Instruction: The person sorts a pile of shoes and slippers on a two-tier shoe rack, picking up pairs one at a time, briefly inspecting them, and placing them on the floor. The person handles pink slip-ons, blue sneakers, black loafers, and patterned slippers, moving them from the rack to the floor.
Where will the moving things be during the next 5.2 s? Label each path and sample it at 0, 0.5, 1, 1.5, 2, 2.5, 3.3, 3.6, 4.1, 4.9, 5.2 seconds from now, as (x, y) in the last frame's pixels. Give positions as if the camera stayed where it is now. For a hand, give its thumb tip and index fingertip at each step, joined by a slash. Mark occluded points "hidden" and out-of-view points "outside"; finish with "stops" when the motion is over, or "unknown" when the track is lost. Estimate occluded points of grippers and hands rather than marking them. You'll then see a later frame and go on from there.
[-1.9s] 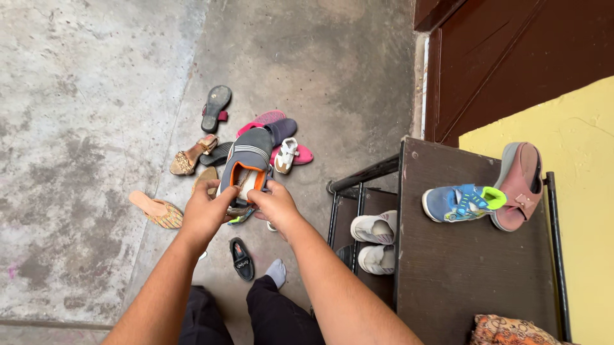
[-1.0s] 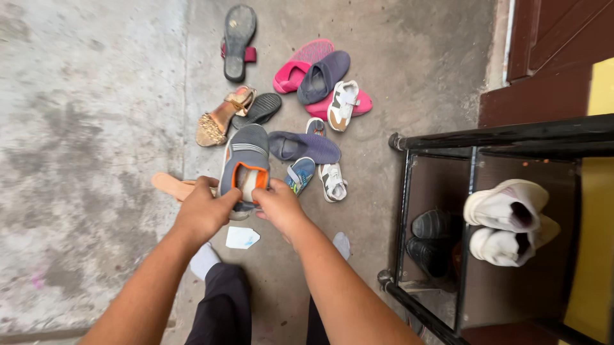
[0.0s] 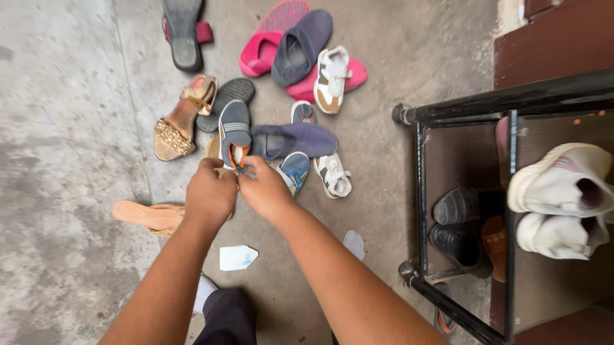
left hand: (229, 172)/(218, 161) (257, 177)/(244, 159) (365, 198)/(340, 162) (481, 222)/(458, 161) outside outside outside outside outside outside outside
right hand: (240, 175)/(244, 157) (275, 180)/(276, 156) (400, 221)/(401, 179) (590, 325)/(578, 244) outside outside outside outside outside outside outside

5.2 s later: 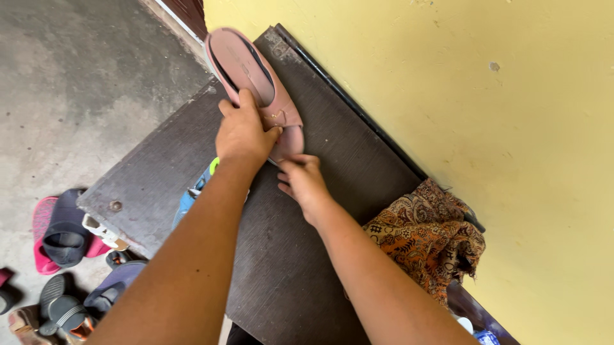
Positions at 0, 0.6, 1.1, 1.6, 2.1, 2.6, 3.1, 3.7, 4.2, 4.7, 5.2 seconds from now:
dusty pink sandal with bow: (257, 96) (280, 110) (270, 143) (226, 183) (90, 257) (50, 322) (154, 306) stops
left hand: (280, 135)/(250, 105) (317, 157)/(270, 127) (366, 303)/(283, 284) outside outside outside outside outside outside outside (311, 296)/(274, 271)
right hand: (281, 160)/(289, 158) (327, 169)/(316, 168) (392, 329)/(365, 299) outside outside outside outside outside outside outside (337, 310)/(334, 274)

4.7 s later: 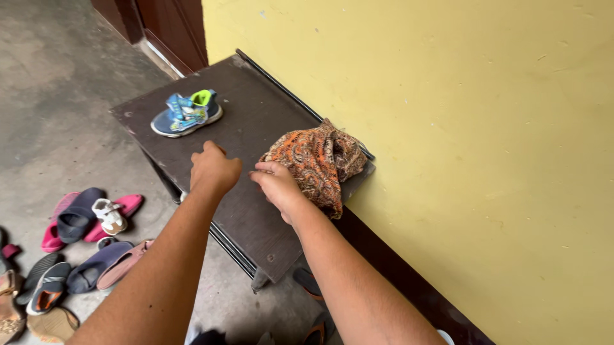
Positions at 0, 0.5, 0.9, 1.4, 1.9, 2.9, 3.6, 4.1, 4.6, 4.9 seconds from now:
blue child's sneaker with neon green lining: (186, 114) (186, 114) (186, 114) (186, 114) (186, 114) (200, 102) (212, 148) (195, 171) (107, 241) (41, 282)
left hand: (236, 162)/(218, 151) (232, 137)/(214, 128) (218, 109)/(202, 98) (225, 91)/(210, 72) (251, 97)/(243, 67) (223, 105)/(213, 104) (215, 149)/(202, 164) (181, 153)/(187, 175) (68, 228)/(57, 255) outside/(4, 300)
right hand: (251, 173)/(256, 165) (246, 143)/(252, 141) (231, 114)/(235, 116) (245, 114)/(250, 115) (252, 112)/(260, 110) (219, 107)/(224, 122) (211, 128)/(215, 142) (201, 174)/(212, 170) (138, 237)/(146, 217) (75, 255)/(93, 241)

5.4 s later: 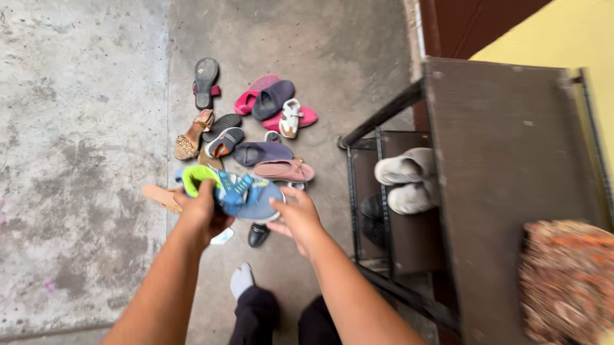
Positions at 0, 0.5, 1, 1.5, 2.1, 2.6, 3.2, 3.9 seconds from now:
blue child's sneaker with neon green lining: (235, 193) (241, 185) (240, 168) stops
orange-brown patterned cloth: (571, 286) (571, 286) (571, 286) (571, 286) (528, 274) (497, 247) (464, 234) (450, 210)
left hand: (213, 181)/(186, 187) (227, 168)/(204, 176) (238, 174)/(235, 180) (278, 178)/(275, 182) (434, 226)/(432, 199) (457, 249)/(438, 212) (449, 200)/(436, 176) (439, 245)/(444, 201)
right hand: (271, 204)/(278, 194) (269, 184)/(276, 180) (259, 184)/(271, 179) (314, 200)/(323, 190) (475, 260)/(510, 246) (444, 268)/(452, 258) (450, 253)/(484, 245) (411, 274)/(456, 243)

